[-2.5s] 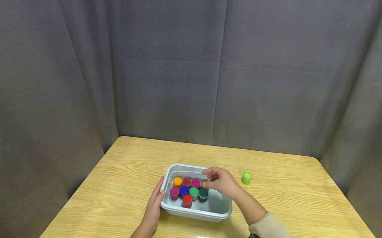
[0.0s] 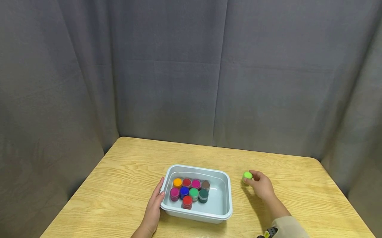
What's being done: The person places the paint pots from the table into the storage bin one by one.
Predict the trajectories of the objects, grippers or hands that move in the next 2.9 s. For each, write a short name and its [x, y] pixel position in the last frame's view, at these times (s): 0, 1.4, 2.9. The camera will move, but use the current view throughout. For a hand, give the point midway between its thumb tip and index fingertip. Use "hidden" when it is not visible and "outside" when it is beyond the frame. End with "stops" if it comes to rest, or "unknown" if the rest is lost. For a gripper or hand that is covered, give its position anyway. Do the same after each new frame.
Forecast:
lime green paint pot: [247, 178] [213, 178] [198, 201]
right hand: [245, 172] [211, 174] [195, 198]

